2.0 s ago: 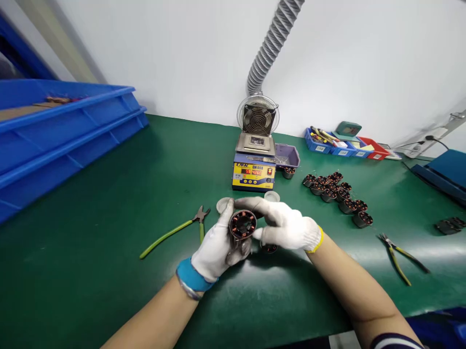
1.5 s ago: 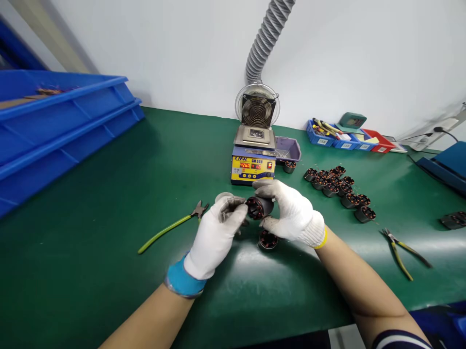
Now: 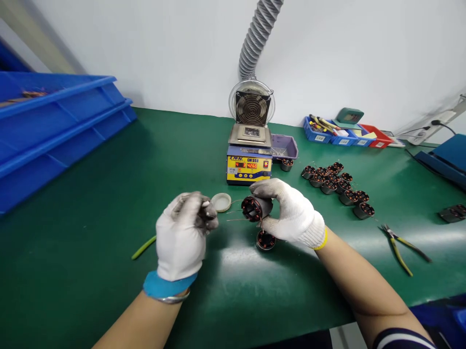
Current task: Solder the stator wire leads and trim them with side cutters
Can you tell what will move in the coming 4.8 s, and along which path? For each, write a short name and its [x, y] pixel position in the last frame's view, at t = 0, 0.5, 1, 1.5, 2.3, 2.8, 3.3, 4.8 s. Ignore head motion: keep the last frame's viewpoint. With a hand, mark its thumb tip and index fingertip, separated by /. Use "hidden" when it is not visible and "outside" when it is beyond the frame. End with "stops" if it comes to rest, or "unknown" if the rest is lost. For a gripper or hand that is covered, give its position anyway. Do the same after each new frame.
black stator with copper windings: [256, 207] [281, 183] [279, 186] [278, 184] [256, 107] [261, 103] hidden hidden
black stator with copper windings: [286, 164] [286, 164] [286, 164] [286, 164] [286, 164] [286, 164] [286, 164] [247, 210]
left hand: [212, 195]/[214, 206] [232, 199]/[233, 206] [248, 206]/[248, 209] [252, 207]/[251, 210] [255, 214]/[256, 209] stops
right hand: [268, 216]/[255, 195] [279, 195]/[281, 176] [276, 195]/[277, 179] [279, 190]/[272, 182] [261, 118]/[252, 111] [251, 110]/[262, 112] unknown

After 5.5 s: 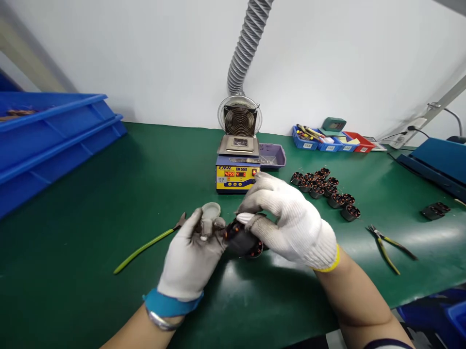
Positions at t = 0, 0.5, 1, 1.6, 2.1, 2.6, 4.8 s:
black stator with copper windings: [241, 238] [242, 245] [227, 214] [244, 211] [247, 203] [254, 199] [224, 238]
left hand: [213, 208]/[231, 210] [213, 208]/[238, 209] [224, 212]/[230, 213] [211, 208]/[206, 227] [209, 208]/[210, 219] [194, 201]/[199, 210] [259, 258]/[232, 225]
right hand: [244, 215]/[242, 222] [238, 221]/[241, 227] [271, 176]/[267, 176] [249, 222]/[238, 197] [247, 215]/[245, 190] [252, 212]/[253, 189] [279, 204]/[277, 205]

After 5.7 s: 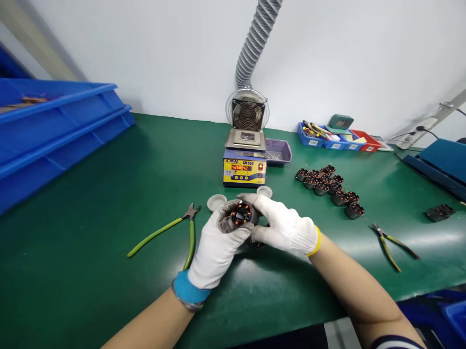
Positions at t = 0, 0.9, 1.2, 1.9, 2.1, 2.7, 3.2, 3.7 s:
black stator with copper windings: [243, 215] [256, 209] [253, 215] [273, 188] [274, 186] [274, 180] [254, 114] hidden
left hand: [254, 223]/[240, 202] [210, 200]/[200, 217] [237, 206]/[227, 221] [246, 211]/[246, 210] [247, 211]/[247, 210] [248, 212]/[248, 209] stops
right hand: [253, 233]/[242, 196] [267, 216]/[252, 195] [266, 222]/[249, 199] [270, 198]/[272, 180] [272, 194]/[273, 177] [272, 179]/[270, 175] [255, 122]/[249, 120] unknown

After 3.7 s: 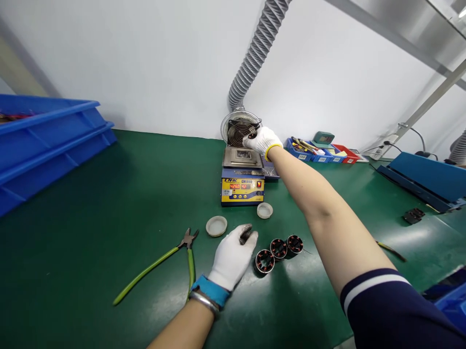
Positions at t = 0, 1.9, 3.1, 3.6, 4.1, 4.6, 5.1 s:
black stator with copper windings: hidden [250, 232] [250, 269] [261, 252] [247, 248] [244, 241] [256, 248]
left hand: [254, 232]/[252, 227] [241, 228]/[251, 229] [237, 231]/[246, 225] [244, 228]/[254, 228] [246, 227]/[251, 236] [242, 224]/[246, 231] [248, 226]/[260, 234]

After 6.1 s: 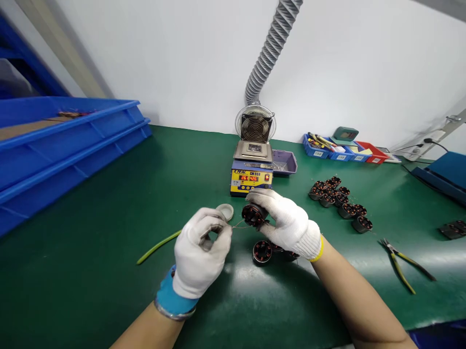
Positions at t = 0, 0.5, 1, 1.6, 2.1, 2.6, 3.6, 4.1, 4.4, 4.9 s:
black stator with copper windings: [254, 214] [249, 222] [259, 212] [269, 207] [279, 197] [280, 187] [263, 125] [265, 127] [273, 125] [318, 214]
left hand: [232, 225]/[233, 229] [251, 232]/[241, 209] [227, 225]/[222, 246] [219, 211]/[223, 216] [255, 226]/[255, 219] [256, 226]/[256, 220] [257, 225]/[257, 219] [257, 225]/[257, 219] [257, 224]/[257, 219] [285, 284]/[284, 253]
right hand: [261, 221]/[246, 201] [263, 227]/[243, 194] [269, 215]/[252, 197] [272, 216]/[265, 190] [281, 209]/[275, 195] [280, 201]/[278, 183] [264, 135]/[259, 133] [258, 132]/[266, 132] [259, 130]/[267, 134] [314, 220]/[319, 197]

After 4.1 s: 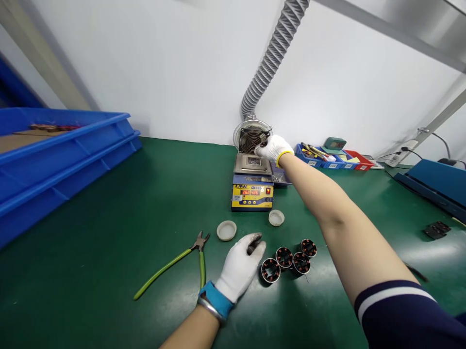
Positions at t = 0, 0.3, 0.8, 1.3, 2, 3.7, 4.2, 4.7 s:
black stator with copper windings: [264, 142] [273, 141] [320, 226] [326, 243] [324, 241] hidden hidden [320, 239]
left hand: [263, 243]/[262, 235] [263, 241]/[262, 235] [300, 305]/[296, 272] [302, 292]/[287, 259] [299, 277]/[280, 248] unknown
right hand: [258, 147]/[265, 146] [260, 146]/[267, 148] [317, 232]/[319, 209] [329, 248]/[325, 230] [321, 283]/[315, 250] unknown

